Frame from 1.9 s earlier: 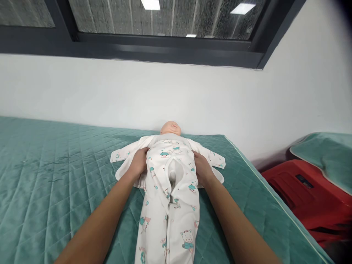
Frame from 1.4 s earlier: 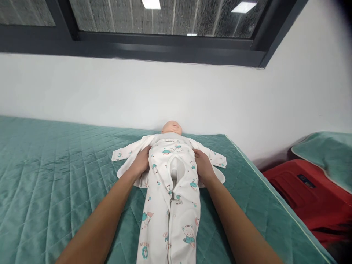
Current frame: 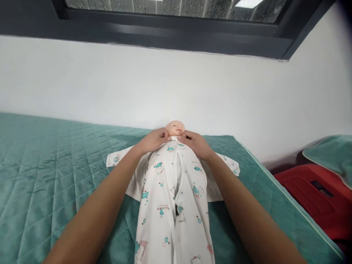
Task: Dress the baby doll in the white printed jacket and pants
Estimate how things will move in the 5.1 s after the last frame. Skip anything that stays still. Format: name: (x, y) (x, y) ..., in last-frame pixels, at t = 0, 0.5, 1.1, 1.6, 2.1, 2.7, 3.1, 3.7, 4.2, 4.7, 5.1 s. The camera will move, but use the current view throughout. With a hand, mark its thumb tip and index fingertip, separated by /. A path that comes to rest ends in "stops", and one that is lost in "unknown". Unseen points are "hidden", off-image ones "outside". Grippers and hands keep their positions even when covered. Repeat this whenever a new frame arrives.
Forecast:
white printed baby pants: (175, 199) (174, 208) (174, 204) (173, 204) (170, 210) (171, 210) (175, 206) (178, 206) (183, 215) (187, 229) (189, 250)
left hand: (173, 138)/(165, 140) (163, 145)/(164, 147) (156, 143)/(155, 146) (157, 145)/(160, 143) (150, 164)/(154, 149) (147, 221)/(157, 204) (154, 213)/(167, 201) (147, 205)/(154, 200) (142, 241)/(151, 235) outside outside
right hand: (179, 137)/(184, 143) (191, 146)/(193, 152) (194, 147)/(196, 153) (193, 145)/(189, 143) (202, 166)/(195, 153) (207, 207)/(201, 200) (205, 206)/(202, 206) (210, 203)/(207, 209) (218, 211)/(212, 211) outside outside

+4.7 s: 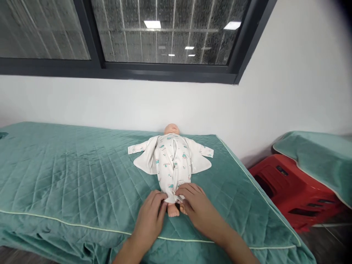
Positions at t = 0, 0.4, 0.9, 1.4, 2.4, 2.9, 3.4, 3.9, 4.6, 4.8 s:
white printed baby pants: (174, 167) (173, 168) (173, 173) (174, 169) (175, 172) (175, 177) stops
white printed baby jacket: (196, 153) (196, 153) (196, 153) (196, 153) (196, 153) (196, 153) (196, 152) (196, 156) (196, 154) (185, 146)
left hand: (165, 201)/(169, 201) (161, 199)/(164, 200) (154, 208)/(157, 208) (175, 209)/(183, 200) (175, 213)/(182, 207) (154, 173)/(159, 171) (156, 172)/(158, 174) (143, 164)/(135, 162) (142, 165)/(138, 164) (142, 164)/(140, 165)
right hand: (185, 200)/(174, 199) (174, 208)/(170, 204) (179, 210)/(175, 210) (192, 207)/(188, 200) (197, 218)/(193, 221) (194, 173)/(188, 172) (198, 173)/(194, 176) (208, 167)/(206, 164) (208, 156)/(206, 156) (186, 157)/(184, 158)

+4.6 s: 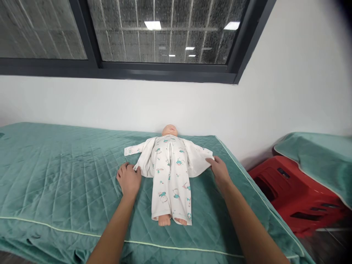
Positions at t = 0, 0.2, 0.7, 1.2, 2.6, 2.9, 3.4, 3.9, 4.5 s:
white printed baby jacket: (194, 156) (181, 148) (167, 149) (169, 150) stops
left hand: (137, 167)/(134, 166) (137, 166)/(136, 167) (167, 164)/(168, 166) (164, 137)/(167, 139) (171, 135)/(171, 134) (170, 133)/(172, 132) (170, 135)/(173, 133) (168, 135)/(173, 134) (167, 135)/(174, 135)
right hand: (205, 158)/(204, 158) (183, 160)/(181, 161) (186, 168)/(183, 166) (177, 135)/(178, 138) (171, 134)/(171, 135) (169, 137)/(172, 136) (169, 138)/(171, 134) (173, 135)/(173, 135) (173, 136)/(175, 137)

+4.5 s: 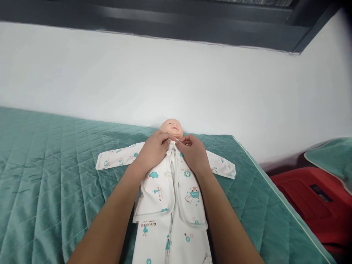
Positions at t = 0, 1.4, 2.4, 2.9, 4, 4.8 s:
left hand: (167, 140)/(179, 140) (177, 161)/(177, 162) (173, 165)/(172, 161) (169, 166)/(169, 166) (173, 184)/(173, 182) (173, 187)/(172, 187)
right hand: (178, 141)/(180, 143) (181, 160)/(179, 161) (171, 172)/(173, 160) (180, 183)/(196, 196) (172, 176)/(179, 194) (178, 170)/(176, 177)

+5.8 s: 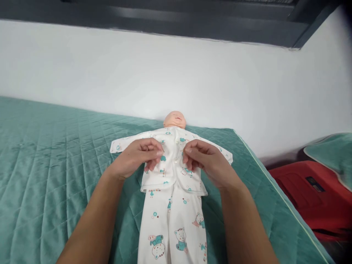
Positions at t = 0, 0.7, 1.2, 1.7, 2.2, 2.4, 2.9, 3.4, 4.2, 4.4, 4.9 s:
left hand: (163, 152)/(161, 152) (147, 136)/(147, 138) (150, 135)/(148, 145) (155, 138)/(147, 152) (145, 187)/(147, 182) (146, 190)/(146, 185) (138, 199)/(139, 201) (126, 158)/(123, 144) (119, 149)/(120, 138) (118, 151)/(119, 138) (118, 152)/(117, 138)
right hand: (186, 150)/(185, 156) (173, 186)/(166, 191) (171, 193)/(168, 203) (170, 185)/(172, 195) (197, 143)/(195, 137) (204, 159)/(202, 152) (203, 166)/(204, 161) (228, 159)/(213, 154) (226, 162)/(221, 157) (222, 160)/(223, 159) (225, 153)/(233, 158)

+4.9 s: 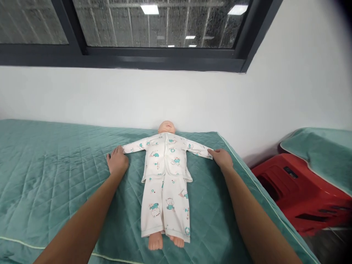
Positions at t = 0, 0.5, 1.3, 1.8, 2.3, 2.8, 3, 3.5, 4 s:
left hand: (122, 155)/(121, 145) (122, 155)/(122, 145) (120, 155)/(119, 145) (120, 155)/(119, 145) (119, 158)/(118, 149) (144, 182)/(142, 176) (142, 181)/(143, 180) (141, 182)/(142, 183) (138, 226)/(142, 220)
right hand: (207, 150)/(214, 153) (216, 144)/(217, 145) (214, 150)/(216, 146) (215, 151)/(211, 147) (213, 159)/(213, 153) (189, 183)/(190, 174) (185, 181)/(184, 180) (188, 184)/(188, 184) (190, 231)/(189, 218)

